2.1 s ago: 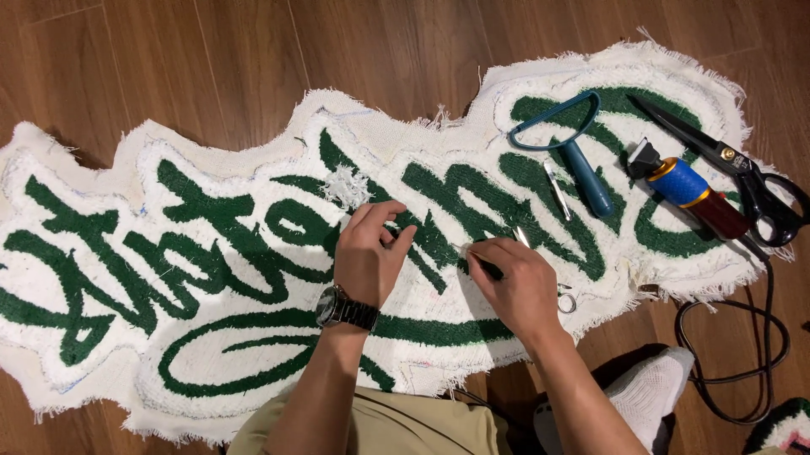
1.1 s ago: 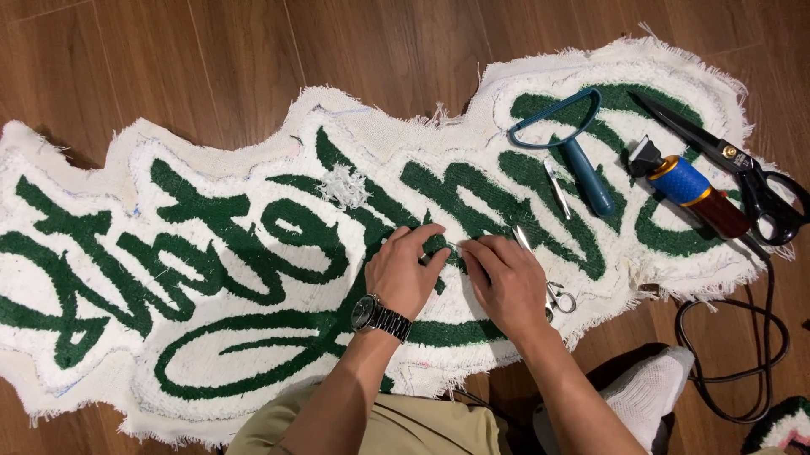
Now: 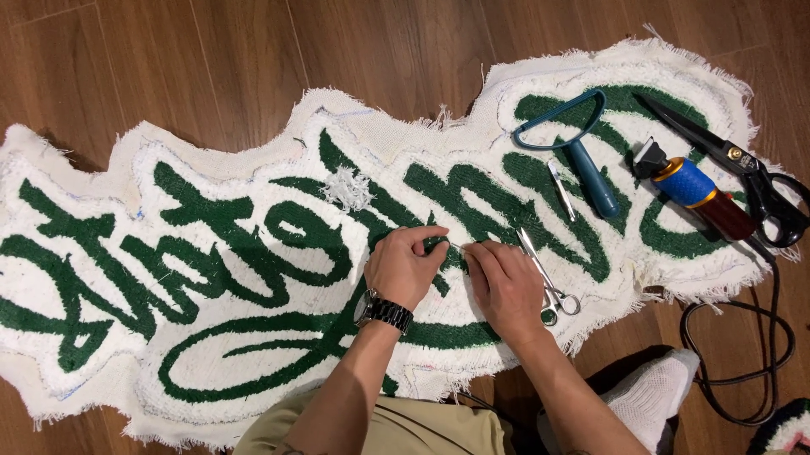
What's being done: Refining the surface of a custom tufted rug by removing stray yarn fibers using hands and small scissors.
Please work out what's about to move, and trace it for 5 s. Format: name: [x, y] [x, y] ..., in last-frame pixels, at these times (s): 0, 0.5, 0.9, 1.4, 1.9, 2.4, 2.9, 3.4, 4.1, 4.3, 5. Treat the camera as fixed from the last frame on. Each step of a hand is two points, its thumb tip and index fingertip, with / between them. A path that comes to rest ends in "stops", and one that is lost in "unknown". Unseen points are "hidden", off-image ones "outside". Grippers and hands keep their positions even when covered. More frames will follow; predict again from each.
small wooden-handled needle pick: [462, 252] [461, 251] [464, 251] [468, 251] [487, 249] [492, 253] [491, 260] stops
left hand: [441, 247]/[442, 236] [441, 246]/[442, 235] [440, 249]/[427, 246] [441, 248]/[422, 253] [440, 253]/[428, 250] [447, 249]/[444, 240] [439, 243]/[439, 248] [361, 209]/[363, 205] [419, 223]/[416, 209] [445, 253]/[444, 238] [441, 235]/[441, 241]

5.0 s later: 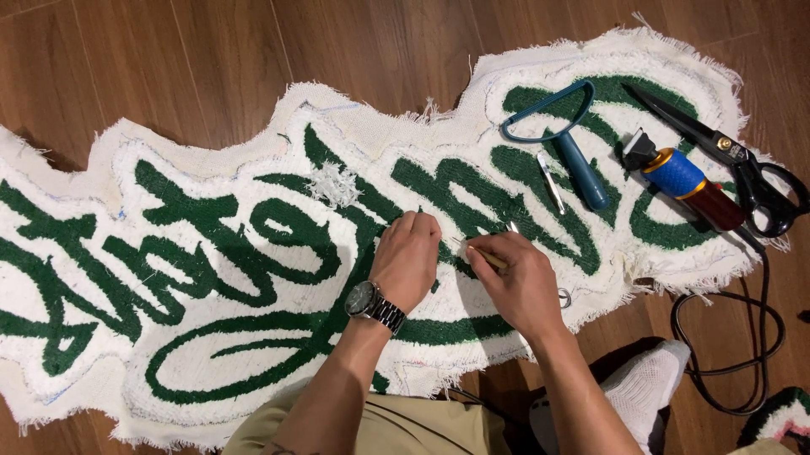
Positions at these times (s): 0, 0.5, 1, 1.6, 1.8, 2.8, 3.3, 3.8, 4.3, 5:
small wooden-handled needle pick: [486, 257] [481, 258] [463, 249] [412, 252] [413, 251] [431, 247] [430, 245] [427, 245] stops
left hand: [435, 232]/[435, 239] [328, 191]/[323, 168] [409, 219]/[410, 218] [417, 243]/[423, 233] [418, 247]/[424, 239] [425, 250]/[429, 246] [424, 249]/[427, 246] [424, 249]/[426, 245] [424, 250]/[427, 246] [425, 245]/[425, 253]
right hand: [472, 251]/[469, 244] [466, 252]/[464, 244] [465, 260]/[460, 242] [446, 246]/[445, 227] [445, 244]/[445, 227] [440, 246]/[446, 229] [439, 245]/[446, 227] [436, 244]/[451, 222] [435, 244]/[452, 223] [442, 245]/[442, 241]

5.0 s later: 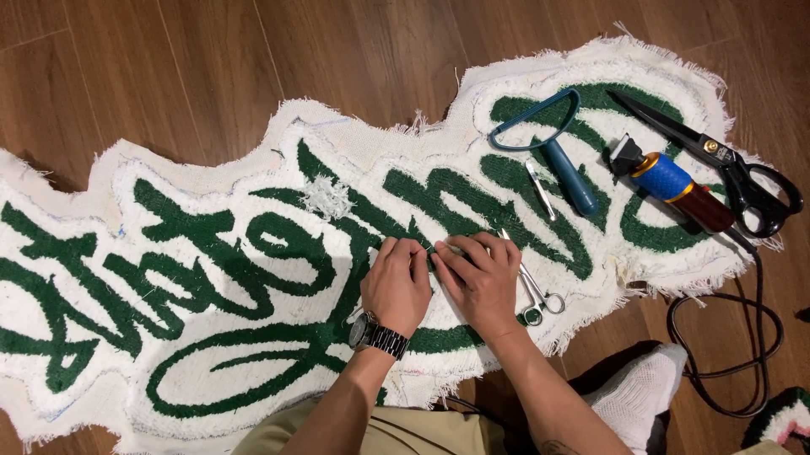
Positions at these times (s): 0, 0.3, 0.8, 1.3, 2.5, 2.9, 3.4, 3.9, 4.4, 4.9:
small wooden-handled needle pick: [418, 258] [418, 258] [414, 263] [419, 261] [427, 253] [427, 254] [419, 255] [440, 262] [458, 258] [450, 253]
left hand: [419, 254]/[420, 261] [418, 254]/[421, 263] [418, 258]/[419, 267] [417, 256]/[418, 267] [420, 251]/[420, 258] [420, 251]/[420, 256] [423, 251]/[421, 257] [435, 256]/[437, 248] [445, 257]/[448, 269] [437, 255]/[434, 273]
right hand: [436, 253]/[435, 249] [438, 249]/[438, 252] [435, 254]/[436, 253] [435, 254]/[435, 252] [435, 251]/[436, 251] [436, 251]/[438, 252] [437, 255]/[440, 259] [446, 266]/[450, 243] [459, 258]/[452, 250] [462, 259]/[453, 256]

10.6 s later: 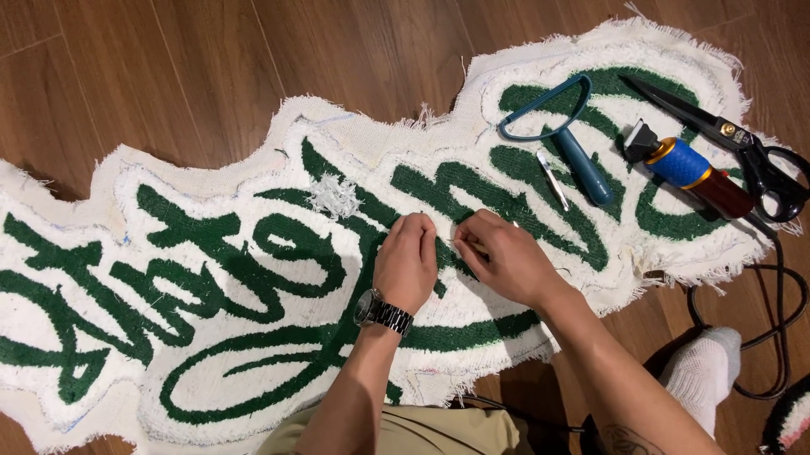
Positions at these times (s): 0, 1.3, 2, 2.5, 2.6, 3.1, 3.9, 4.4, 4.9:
left hand: [430, 233]/[433, 240] [437, 250]/[433, 232] [442, 248]/[438, 237] [437, 236]/[437, 243] [437, 236]/[437, 242] [435, 230]/[433, 240] [427, 234]/[423, 236] [439, 250]/[426, 245] [435, 251]/[420, 289]
right hand: [459, 245]/[464, 243] [461, 247]/[460, 244] [461, 234]/[464, 237] [457, 240]/[462, 241] [457, 241]/[461, 242] [457, 245]/[457, 241] [454, 246]/[456, 244] [467, 246]/[467, 250] [463, 241]/[457, 267]

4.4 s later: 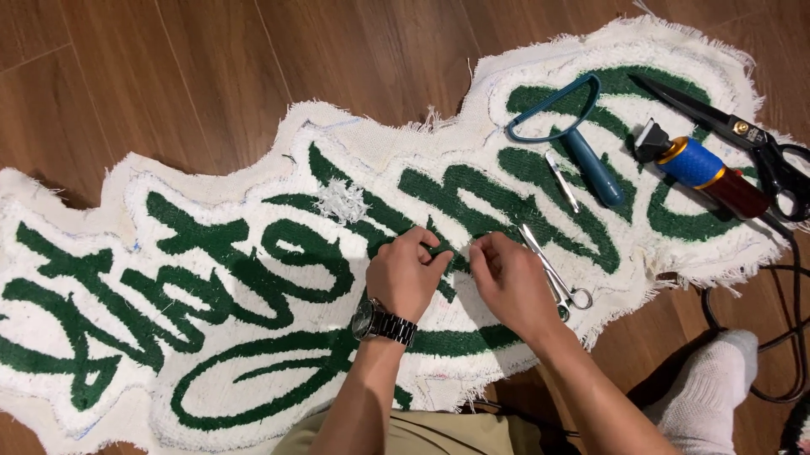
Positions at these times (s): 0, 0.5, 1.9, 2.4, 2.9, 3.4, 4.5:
left hand: [447, 257]/[434, 252] [443, 258]/[428, 297] [441, 253]/[436, 292] stops
right hand: [475, 253]/[475, 257] [471, 248]/[465, 274] [462, 258]/[466, 276] [462, 251]/[465, 271] stops

